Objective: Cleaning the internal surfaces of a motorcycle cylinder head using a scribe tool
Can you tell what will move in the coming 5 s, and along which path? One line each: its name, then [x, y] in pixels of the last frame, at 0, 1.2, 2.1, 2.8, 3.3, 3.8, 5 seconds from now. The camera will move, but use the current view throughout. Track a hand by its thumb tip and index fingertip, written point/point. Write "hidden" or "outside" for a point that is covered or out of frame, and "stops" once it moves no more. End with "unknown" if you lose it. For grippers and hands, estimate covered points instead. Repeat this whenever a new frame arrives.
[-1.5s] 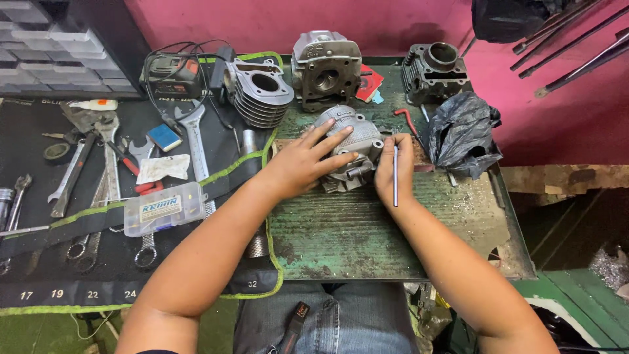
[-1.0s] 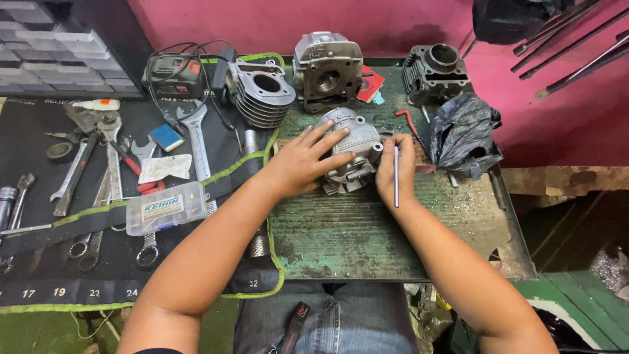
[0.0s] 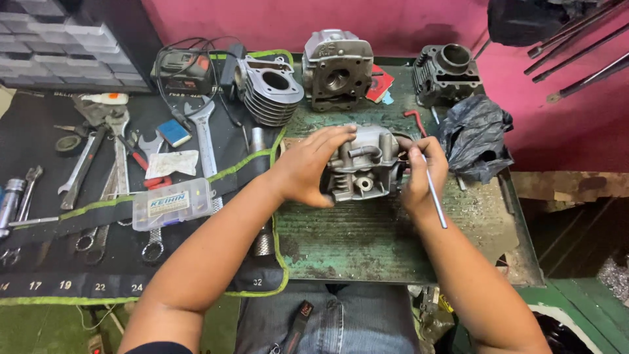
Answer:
thin grey-handled scribe tool: [430, 184] [423, 166] [393, 163] [391, 189] [383, 185] [367, 173] [370, 177]
right hand: [413, 149]/[409, 156] [372, 174]/[362, 171] [362, 175]/[364, 174] [359, 184]/[354, 181] [361, 188]/[354, 186] [358, 181]/[354, 179] [356, 187]/[355, 191]

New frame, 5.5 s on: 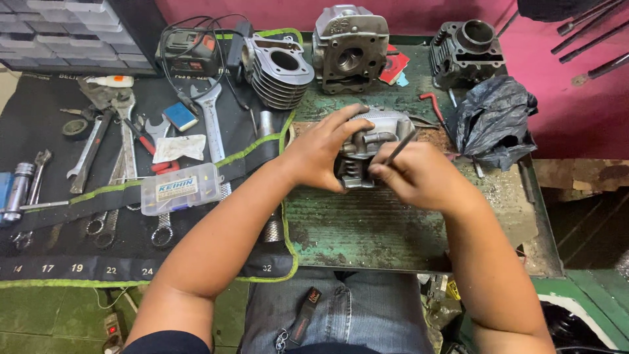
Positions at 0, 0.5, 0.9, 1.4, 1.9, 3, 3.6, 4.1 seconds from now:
silver aluminium cylinder head: [371, 146] [376, 143] [376, 146] [375, 147] [375, 146] [376, 149] [373, 136] [372, 127]
thin grey-handled scribe tool: [396, 151] [413, 172] [420, 171] [427, 170] [443, 162] [419, 158] [491, 153] [445, 127]
left hand: [350, 199]/[369, 123] [353, 193]/[369, 119] [354, 195]/[370, 124] [352, 192]/[369, 124] [353, 198]/[368, 124] [356, 194]/[372, 128] [352, 181]/[363, 108] [354, 167]/[350, 94]
right hand: [375, 165]/[377, 177] [384, 174]/[381, 169] [386, 170]/[381, 169] [397, 164]/[400, 169] [405, 162]/[405, 173] [392, 162]/[405, 176] [461, 127]/[440, 133] [431, 115]/[413, 114]

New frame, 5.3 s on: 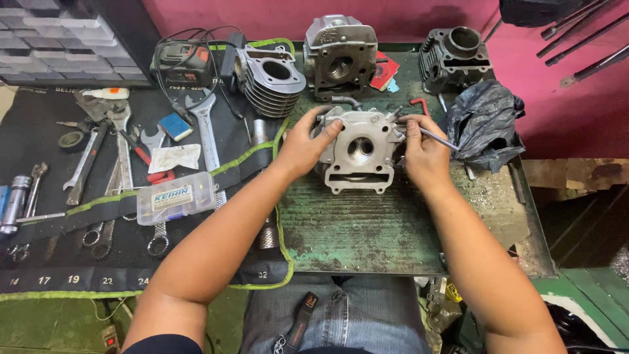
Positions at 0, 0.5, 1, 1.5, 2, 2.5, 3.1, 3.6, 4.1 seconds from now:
thin grey-handled scribe tool: [426, 132] [420, 134] [449, 154] [437, 162] [457, 160] [444, 153] [445, 155] [446, 158] [442, 161]
left hand: [339, 122]/[330, 107] [336, 120]/[321, 84] [325, 116]/[332, 92] [333, 123]/[342, 99] stops
right hand: [412, 120]/[398, 121] [407, 121]/[395, 121] [429, 153]/[406, 137] [405, 157]/[401, 160] [420, 161]/[422, 166] [419, 143]/[407, 141] [420, 144]/[409, 146] [418, 147]/[407, 146] [416, 148]/[407, 149]

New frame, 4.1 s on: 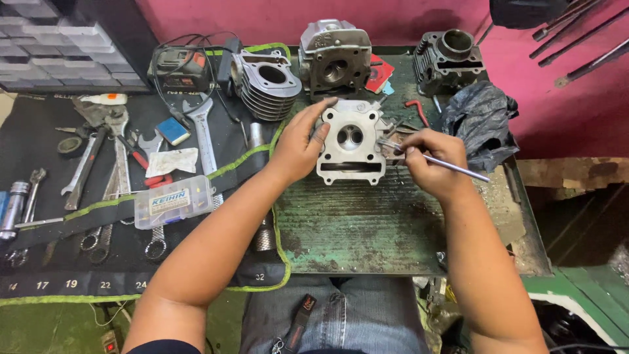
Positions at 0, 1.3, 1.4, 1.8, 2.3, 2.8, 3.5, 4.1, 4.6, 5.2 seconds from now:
silver aluminium cylinder head: [351, 141] [353, 142] [352, 142] [352, 142] [353, 142] [353, 143] [354, 144] [360, 151] [364, 151] [365, 151]
thin grey-handled scribe tool: [434, 161] [447, 161] [457, 158] [439, 159] [440, 155] [445, 149] [405, 167] [389, 188] [389, 190] [396, 185]
left hand: [326, 124]/[335, 100] [329, 126]/[337, 103] [327, 126]/[337, 102] [328, 127]/[336, 102] [329, 127]/[337, 102] [329, 127]/[337, 104] [353, 164]/[334, 105] [353, 175]/[342, 121] stops
right hand: [409, 149]/[400, 150] [413, 148]/[404, 152] [433, 141]/[423, 146] [416, 144]/[405, 145] [426, 140]/[411, 141] [434, 132]/[420, 135] [381, 144]/[380, 131] [360, 167]/[353, 158] [359, 178]/[352, 175] [366, 170]/[358, 166]

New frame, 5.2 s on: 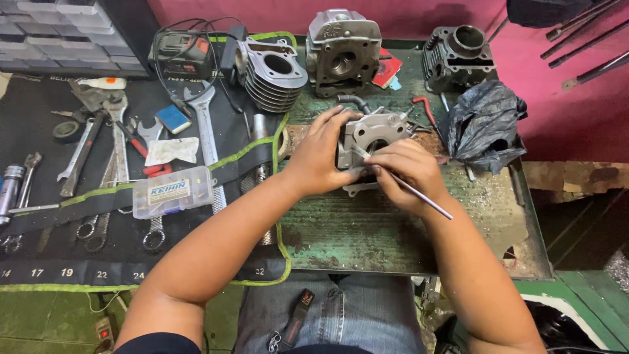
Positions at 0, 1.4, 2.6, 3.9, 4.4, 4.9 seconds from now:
thin grey-handled scribe tool: [405, 184] [401, 189] [403, 178] [413, 180] [417, 179] [427, 170]
left hand: [360, 173]/[354, 116] [356, 177]/[354, 107] [359, 181]/[357, 115] [362, 179]/[359, 119] [363, 180]/[358, 120] [367, 174]/[360, 136]
right hand: [375, 167]/[366, 163] [364, 175]/[357, 172] [372, 159]/[363, 151] [380, 150]/[370, 148] [398, 142]/[382, 144] [417, 138]/[402, 137]

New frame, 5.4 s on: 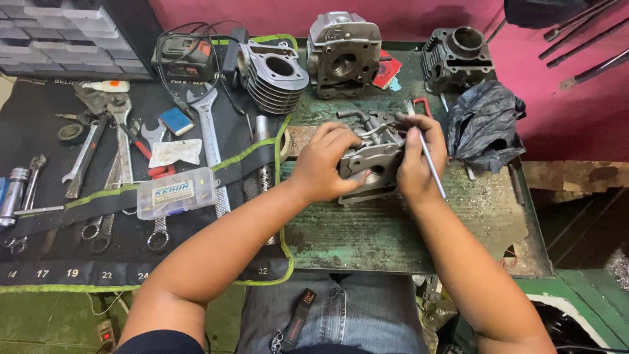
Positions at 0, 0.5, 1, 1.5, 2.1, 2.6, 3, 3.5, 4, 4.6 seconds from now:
silver aluminium cylinder head: [372, 157] [372, 145] [365, 144] [364, 150] [365, 143] [365, 143] [367, 142] [364, 146] [367, 148] [360, 155]
thin grey-handled scribe tool: [427, 153] [431, 153] [421, 148] [441, 161] [434, 178] [440, 172] [429, 146] [418, 146] [418, 146] [408, 148]
left hand: [368, 175]/[360, 146] [368, 170]/[361, 147] [371, 166]/[347, 119] [362, 180]/[353, 105] [368, 182]/[347, 103] [359, 186]/[349, 110] [375, 183]/[347, 112] [356, 181]/[353, 105] [370, 173]/[352, 105] [360, 143]/[337, 104]
right hand: [417, 129]/[407, 120] [417, 130]/[411, 121] [409, 128]/[404, 117] [437, 135]/[422, 122] [417, 167]/[402, 157] [434, 148]/[416, 139] [428, 127]/[423, 113] [411, 123]/[406, 113] [415, 122]/[402, 115] [400, 129]/[388, 139]

